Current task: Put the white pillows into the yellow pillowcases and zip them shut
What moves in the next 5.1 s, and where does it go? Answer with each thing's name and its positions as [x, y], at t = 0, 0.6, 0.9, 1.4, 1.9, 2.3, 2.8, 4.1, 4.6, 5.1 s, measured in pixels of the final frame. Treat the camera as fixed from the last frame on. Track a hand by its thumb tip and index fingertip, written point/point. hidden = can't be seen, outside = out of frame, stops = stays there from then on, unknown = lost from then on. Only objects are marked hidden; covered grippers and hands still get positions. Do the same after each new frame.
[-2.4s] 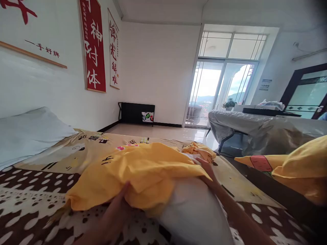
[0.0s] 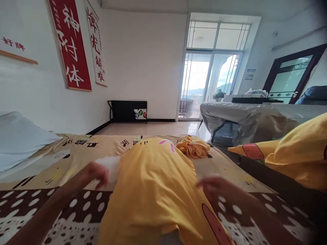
yellow pillowcase with rabbit and carrot print: [156, 191] [156, 169] [156, 169] [155, 170] [156, 168] [154, 167] [157, 164] [156, 164] [155, 167] [155, 167]
left hand: [107, 169]/[104, 184] [138, 155]/[139, 158] [137, 154]/[137, 158] [138, 158]/[136, 161] [136, 155]/[136, 158] [131, 152]/[130, 155] [135, 154]/[137, 157] [142, 161]/[134, 172] [136, 158]/[125, 169] [135, 156]/[139, 158]
right hand: [202, 188]/[198, 191] [175, 157]/[176, 161] [175, 156]/[178, 161] [174, 158]/[176, 163] [174, 156]/[175, 161] [175, 157]/[176, 162] [179, 153]/[179, 157] [174, 160]/[181, 171] [176, 162]/[187, 170] [176, 160]/[173, 160]

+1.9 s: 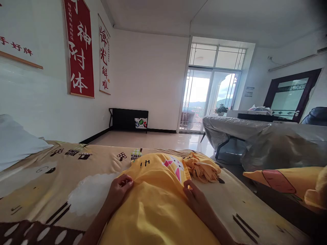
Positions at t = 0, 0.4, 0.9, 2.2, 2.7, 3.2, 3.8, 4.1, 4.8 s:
yellow pillowcase with rabbit and carrot print: [157, 201] [156, 200] [160, 195] [159, 195] [157, 201] [156, 198] [152, 193] [155, 199] outside
left hand: [134, 181]/[132, 185] [127, 177]/[125, 182] [132, 180]/[134, 184] [142, 195]/[128, 211] [133, 189]/[117, 205] [132, 184]/[136, 184] outside/[129, 244] unknown
right hand: [183, 186]/[184, 192] [185, 189]/[186, 196] [190, 183]/[188, 188] [184, 194]/[194, 211] [185, 196]/[201, 210] [185, 191]/[180, 189] [209, 241]/[200, 235] outside unknown

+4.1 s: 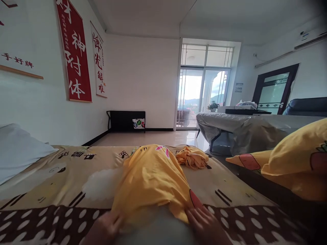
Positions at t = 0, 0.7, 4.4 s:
yellow pillowcase with rabbit and carrot print: [153, 180] [154, 209] [152, 164]
white pillow with dark patch: [155, 228] [155, 228] [154, 191]

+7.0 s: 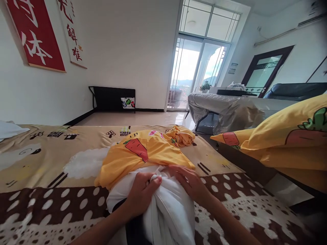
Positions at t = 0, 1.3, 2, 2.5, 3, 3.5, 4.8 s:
white pillow with dark patch: [162, 206] [142, 193] [161, 191] [166, 189] [163, 196] [164, 193] [160, 200]
left hand: [160, 173]/[149, 186] [165, 218]/[159, 234] [153, 175]/[158, 179] [148, 170]/[158, 165] [159, 177]/[170, 178] [162, 163]/[167, 169] [144, 171]/[142, 161]
right hand: [172, 173]/[165, 173] [142, 226]/[163, 225] [174, 176]/[174, 182] [157, 168]/[159, 173] unknown

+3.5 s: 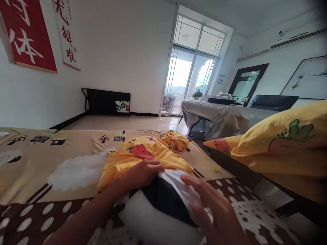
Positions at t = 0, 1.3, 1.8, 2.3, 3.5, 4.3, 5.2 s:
yellow pillowcase with rabbit and carrot print: [141, 157] [144, 159] [145, 164] [137, 168] [139, 176] [156, 163] [161, 165]
white pillow with dark patch: [161, 204] [156, 211] [176, 218] [165, 219] [175, 226] [189, 204] [195, 191]
left hand: [159, 171]/[163, 178] [140, 180]/[138, 169] [165, 181]/[174, 184] [150, 197]/[153, 200] [149, 183]/[151, 188] [160, 183]/[165, 189] [171, 192]/[169, 198]
right hand: [184, 195]/[178, 175] [176, 233]/[154, 202] unknown

